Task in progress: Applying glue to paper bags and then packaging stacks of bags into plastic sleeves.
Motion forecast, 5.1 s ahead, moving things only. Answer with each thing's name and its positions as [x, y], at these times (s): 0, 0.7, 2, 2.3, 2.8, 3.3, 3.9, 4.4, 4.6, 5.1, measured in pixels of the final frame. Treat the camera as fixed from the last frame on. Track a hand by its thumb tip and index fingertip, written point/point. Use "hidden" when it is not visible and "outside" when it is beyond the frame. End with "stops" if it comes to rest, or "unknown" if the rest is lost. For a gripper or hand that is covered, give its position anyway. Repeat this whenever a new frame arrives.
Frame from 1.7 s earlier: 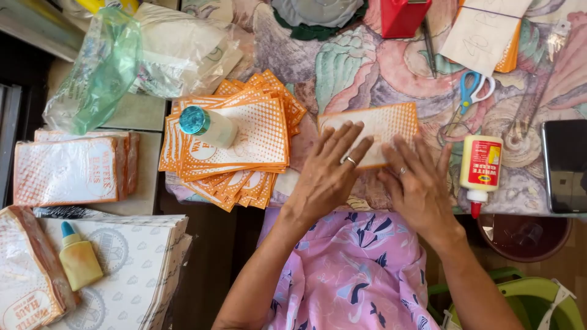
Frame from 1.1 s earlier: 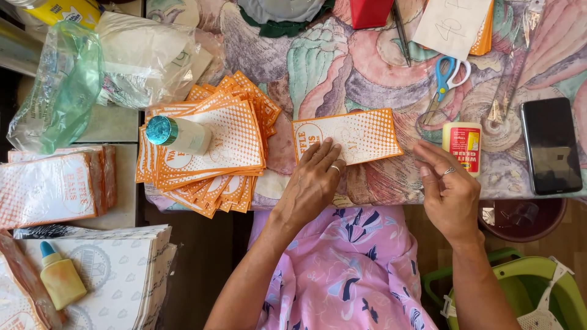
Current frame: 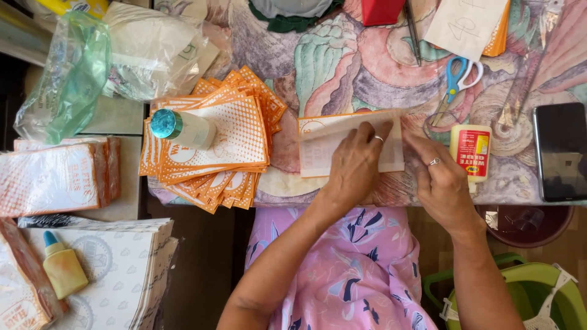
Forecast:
orange and white Waffle Haus paper bag: [349, 144] [345, 118] stops
white glue bottle with red label and nozzle: [471, 156] [471, 156] [471, 156] [471, 156] [471, 156] [471, 156] [471, 156] [471, 156] [467, 158] [492, 135]
left hand: [370, 149]/[384, 133] [389, 134]/[391, 117] [382, 181]/[391, 104] [382, 181]/[391, 104] [398, 133]/[392, 100] [403, 160]/[391, 101] [394, 181]/[391, 99] [396, 133]/[392, 98] [396, 143]/[397, 115] [398, 155]/[383, 108]
right hand: [418, 157]/[403, 132] [400, 176]/[400, 179] [402, 185]/[402, 152] [391, 194]/[389, 163] [410, 192]/[396, 165] [406, 212]/[397, 187] [433, 187]/[397, 157] [476, 171]/[484, 166] [456, 172]/[489, 157] [481, 146]/[503, 124]

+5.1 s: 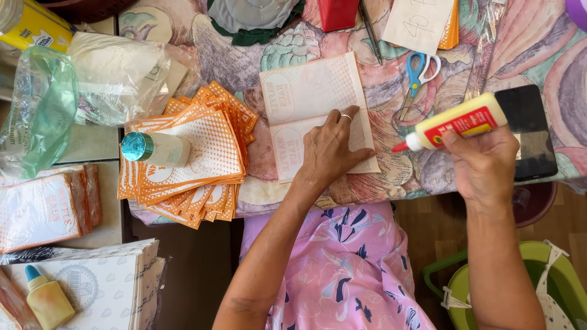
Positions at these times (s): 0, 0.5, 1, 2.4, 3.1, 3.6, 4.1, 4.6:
white glue bottle with red label and nozzle: [456, 124] [414, 102] [418, 124] [354, 164] [432, 131] [435, 136] stops
left hand: [374, 152]/[354, 108] [371, 163]/[349, 106] [371, 182]/[349, 106] [348, 137]/[349, 114] [343, 109]/[329, 83] [333, 126]/[302, 51] [331, 128]/[308, 71] [340, 130]/[326, 75]
right hand: [447, 135]/[465, 112] [405, 112]/[416, 105] [411, 133]/[423, 128] [349, 178]/[363, 161] [441, 126]/[445, 115] [438, 133]/[457, 110] [438, 130]/[457, 110] [443, 131]/[466, 106]

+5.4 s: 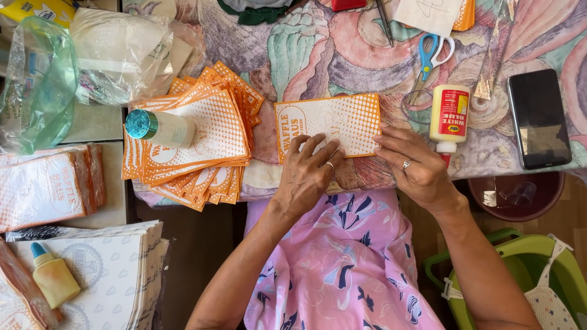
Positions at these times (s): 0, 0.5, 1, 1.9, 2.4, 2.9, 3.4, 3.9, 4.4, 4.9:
left hand: [343, 157]/[344, 157] [336, 160]/[342, 157] [339, 163]/[340, 153] [331, 160]/[338, 152] [337, 161]/[341, 154] [336, 160]/[343, 154] [336, 159]/[336, 153] [310, 160]/[303, 159] [335, 128]/[335, 101] [340, 132]/[280, 105]
right hand: [377, 152]/[372, 154] [375, 152]/[371, 152] [379, 155]/[373, 153] [394, 149]/[372, 147] [383, 144]/[371, 145] [372, 148]/[369, 144] [375, 145]/[374, 124] [376, 152]/[374, 104] [381, 152]/[372, 99] [338, 161]/[350, 93]

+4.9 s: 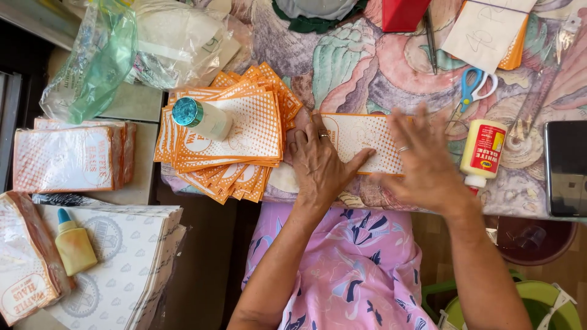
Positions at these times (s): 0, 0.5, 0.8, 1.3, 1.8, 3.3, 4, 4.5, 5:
orange and white Waffle Haus paper bag: [360, 143] [360, 145] [364, 147] [351, 183] [222, 118] [230, 127] [243, 126] [247, 135] [262, 149]
small white bottle with shiny teal cap: [203, 118] [203, 118] [203, 118] [203, 118] [138, 138] [325, 48] stops
loose stack of orange and white paper bags: [227, 133] [227, 133] [227, 133] [227, 133] [227, 133] [229, 138] [234, 138] [242, 142] [259, 154]
left hand: [373, 151]/[318, 115] [379, 152]/[313, 114] [335, 141]/[313, 113] [231, 132]/[185, 141] [167, 128]/[107, 129] [249, 97]/[222, 98] [246, 88]/[223, 100] [247, 97]/[211, 114] [267, 144]/[220, 126]
right hand: [367, 179]/[393, 116] [380, 174]/[388, 134] [413, 176]/[398, 140] [379, 204]/[354, 201] [226, 146]/[217, 144] [244, 167]/[239, 156] [269, 176]/[304, 128] [277, 184]/[305, 140] [294, 180]/[318, 137]

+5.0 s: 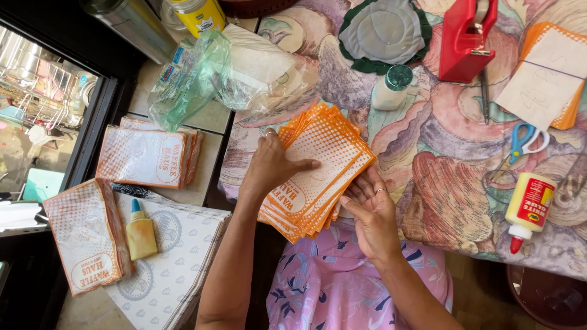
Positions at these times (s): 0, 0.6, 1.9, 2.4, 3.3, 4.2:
loose stack of orange and white paper bags: [312, 172] [390, 165] [478, 172] [489, 188] [483, 192] [481, 191]
left hand: [321, 165]/[277, 142] [368, 179]/[347, 154] [442, 220]/[412, 118] [457, 213]/[427, 147] [450, 236]/[421, 140] [462, 228]/[436, 146]
right hand: [342, 201]/[368, 164] [382, 194]/[408, 159] [430, 221]/[522, 138] [491, 252]/outside [417, 255]/[452, 156] [574, 185]/[526, 147]

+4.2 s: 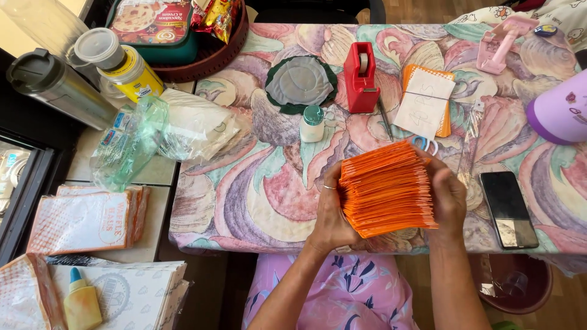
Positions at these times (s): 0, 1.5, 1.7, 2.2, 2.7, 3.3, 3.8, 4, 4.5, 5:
loose stack of orange and white paper bags: [385, 188] [384, 201] [385, 200] [382, 190] [386, 182] [387, 183] [380, 185] [387, 189] [376, 189] [383, 199]
left hand: [386, 222]/[350, 161] [368, 210]/[360, 197] [367, 211]/[358, 194] [371, 219]/[348, 164] [390, 232]/[330, 151] [380, 218]/[341, 154] [381, 223]/[346, 160] [376, 224]/[347, 162] [377, 211]/[346, 165] [383, 234]/[323, 158]
right hand: [450, 172]/[417, 152] [425, 189]/[427, 184] [437, 186]/[439, 183] [462, 262]/[429, 171] [414, 263]/[408, 170] [429, 285]/[452, 156] [338, 271]/[349, 165] [486, 233]/[463, 130] [374, 234]/[410, 153] [377, 238]/[416, 159]

